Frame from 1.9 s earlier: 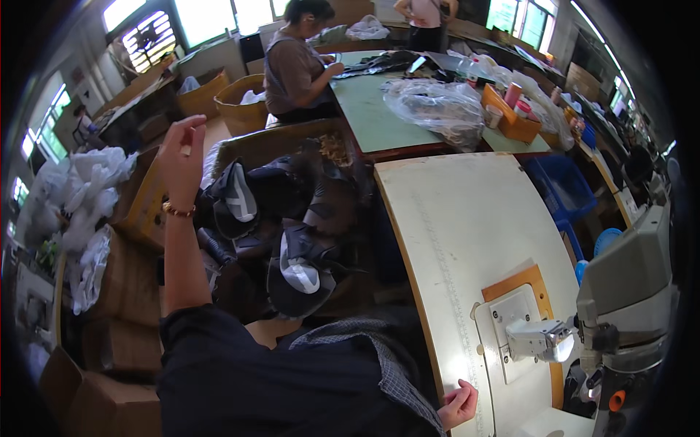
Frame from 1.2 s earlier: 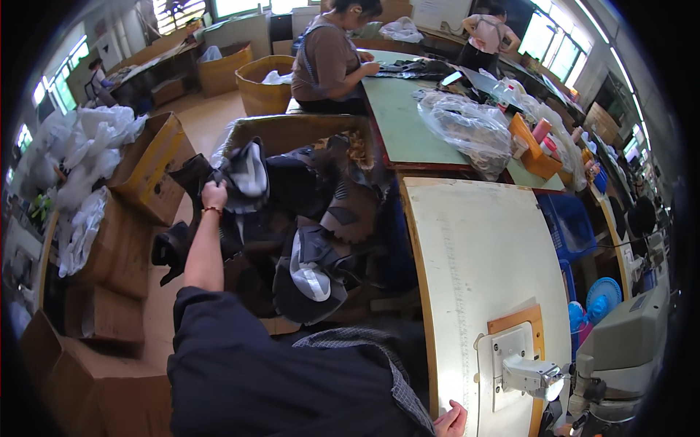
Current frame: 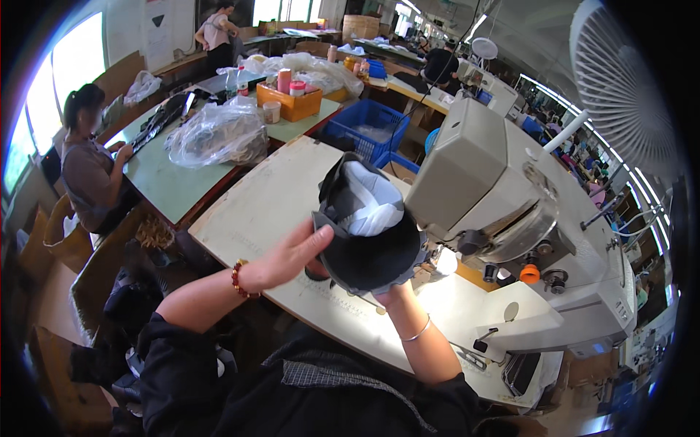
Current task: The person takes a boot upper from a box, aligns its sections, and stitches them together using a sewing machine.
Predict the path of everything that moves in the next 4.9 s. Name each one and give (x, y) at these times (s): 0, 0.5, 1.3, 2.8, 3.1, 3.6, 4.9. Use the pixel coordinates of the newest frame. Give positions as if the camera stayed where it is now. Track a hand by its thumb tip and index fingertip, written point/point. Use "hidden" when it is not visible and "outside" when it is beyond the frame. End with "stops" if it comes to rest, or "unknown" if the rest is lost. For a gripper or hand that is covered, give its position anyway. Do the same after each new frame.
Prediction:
black and brown boot upper: (364, 224) (317, 223) (310, 227) (323, 228) (345, 198) hidden (351, 257)
left hand: (329, 231)/(342, 230) (296, 191)/(295, 179) (291, 271)/(293, 241) (278, 258)/(276, 236) (315, 209)/(327, 182) (411, 210)/(429, 197) (376, 281)/(397, 272)
right hand: (381, 239)/(369, 226) (370, 215)/(349, 215) (323, 259)/(311, 238) (386, 229)/(383, 226) (374, 273)/(387, 249) (460, 245)/(460, 241) (438, 252)/(420, 250)

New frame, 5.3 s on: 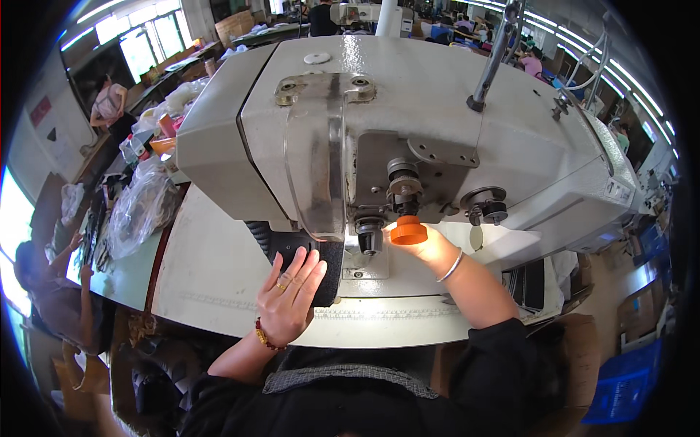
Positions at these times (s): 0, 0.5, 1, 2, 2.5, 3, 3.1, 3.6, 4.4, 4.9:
black and brown boot upper: (297, 253) (303, 248) (307, 249) (306, 250) (303, 248) (310, 242) (311, 242) (315, 240) (255, 242) (254, 241)
left hand: (306, 284)/(320, 265) (302, 284)/(318, 270) (301, 277)/(313, 269) (304, 278)/(318, 263) (313, 275)/(324, 262) (309, 266)/(323, 246) (310, 263)/(323, 243) (314, 251)/(322, 230) (325, 254)/(317, 232) (324, 256)/(317, 232)
right hand: (383, 208)/(357, 212) (372, 217)/(358, 219) (386, 234)/(383, 238) (368, 259)/(353, 254) (366, 262)/(348, 256) (364, 265)/(345, 257) (364, 264)/(345, 256) (360, 264)/(343, 250) (561, 431)/outside (559, 432)/outside

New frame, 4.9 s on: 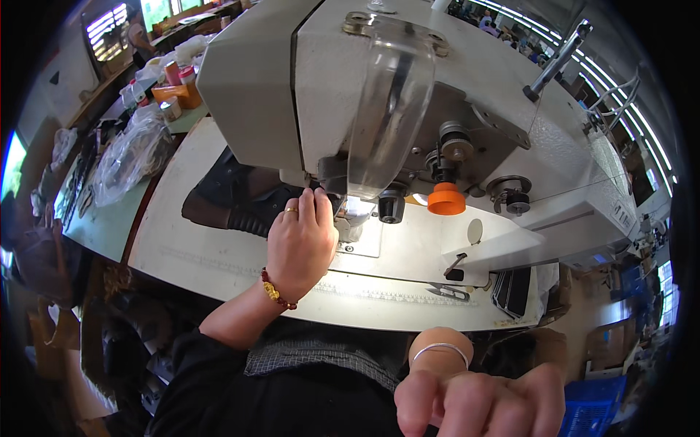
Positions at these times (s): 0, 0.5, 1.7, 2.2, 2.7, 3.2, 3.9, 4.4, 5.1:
black and brown boot upper: (249, 197) (246, 196) (249, 193) (247, 192) (244, 195) (244, 193) (258, 215) (250, 233) (263, 244)
left hand: (320, 224)/(317, 197) (322, 224)/(317, 195) (330, 228)/(324, 195) (322, 223)/(321, 194) (320, 222)/(317, 194) (306, 199)/(303, 179) (329, 212)/(331, 197) (324, 210)/(307, 202) (320, 204)/(319, 199)
right hand: (568, 422)/outside (566, 411)/outside outside (509, 435)/(407, 429) unknown

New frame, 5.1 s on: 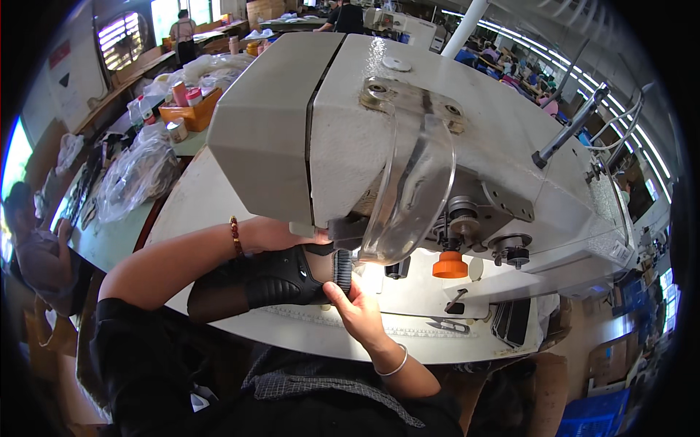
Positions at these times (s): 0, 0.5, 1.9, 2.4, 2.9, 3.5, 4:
black and brown boot upper: (268, 280) (293, 310) (286, 300) (277, 281) (275, 266) (278, 262) (276, 269)
left hand: (326, 243)/(324, 237) (328, 247)/(324, 237) (321, 237)/(320, 226) (310, 237)/(312, 229) (324, 239)/(328, 221) (277, 301)/(294, 239) (274, 313)/(287, 258)
right hand: (324, 284)/(321, 282) (347, 287)/(340, 274) (352, 274)/(358, 260) (342, 277)/(346, 270) (340, 276)/(340, 275) (326, 281)/(328, 291) (332, 282)/(342, 302)

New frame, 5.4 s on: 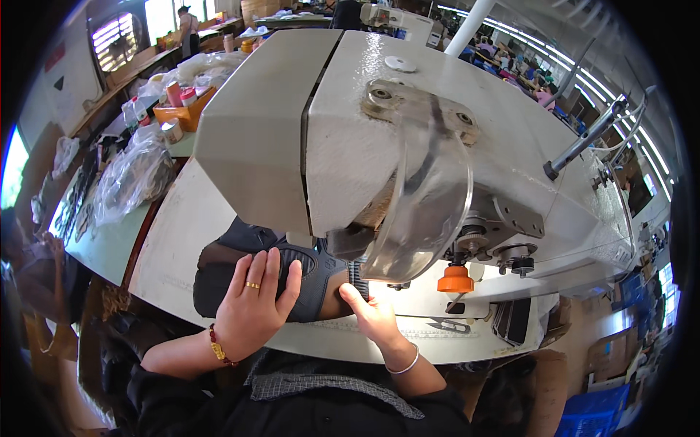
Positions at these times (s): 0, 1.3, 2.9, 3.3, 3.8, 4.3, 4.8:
black and brown boot upper: (273, 279) (270, 269) (275, 257) (279, 255) (285, 251) (293, 244) (308, 249)
left hand: (279, 292)/(293, 265) (277, 286)/(293, 254) (279, 271)/(300, 229) (278, 268)/(299, 228) (276, 251)/(308, 217) (287, 230)/(312, 204) (311, 209)/(328, 185)
right hand: (341, 289)/(340, 300) (345, 281)/(341, 276) (340, 279)/(334, 276) (340, 279)/(335, 276) (356, 279)/(358, 274) (359, 269)/(353, 260) (359, 263)/(360, 258)

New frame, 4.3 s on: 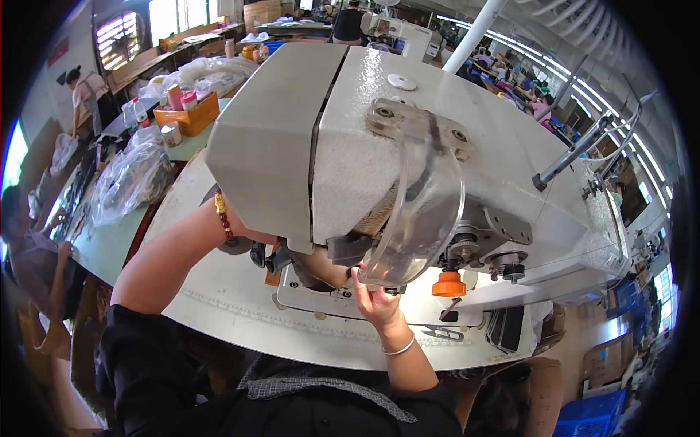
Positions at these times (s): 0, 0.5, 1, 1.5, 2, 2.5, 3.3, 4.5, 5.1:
black and brown boot upper: (290, 251) (305, 256) (288, 244) (281, 244) (270, 237) (258, 235) (248, 259) (255, 274) (279, 310)
left hand: (284, 237)/(309, 212) (308, 217)/(326, 194) (312, 274)/(324, 263) (312, 268)/(325, 257) (312, 273)/(326, 255) (320, 280)/(325, 257) (315, 273)/(322, 260) (316, 260)/(314, 246) (315, 280)/(328, 251)
right hand: (354, 277)/(348, 268) (354, 271)/(355, 266) (356, 271)/(358, 270) (355, 270)/(358, 266) (355, 268)/(359, 264) (299, 300)/(302, 288) (296, 301)/(299, 313) (316, 295)/(315, 303) (344, 292)/(335, 285)

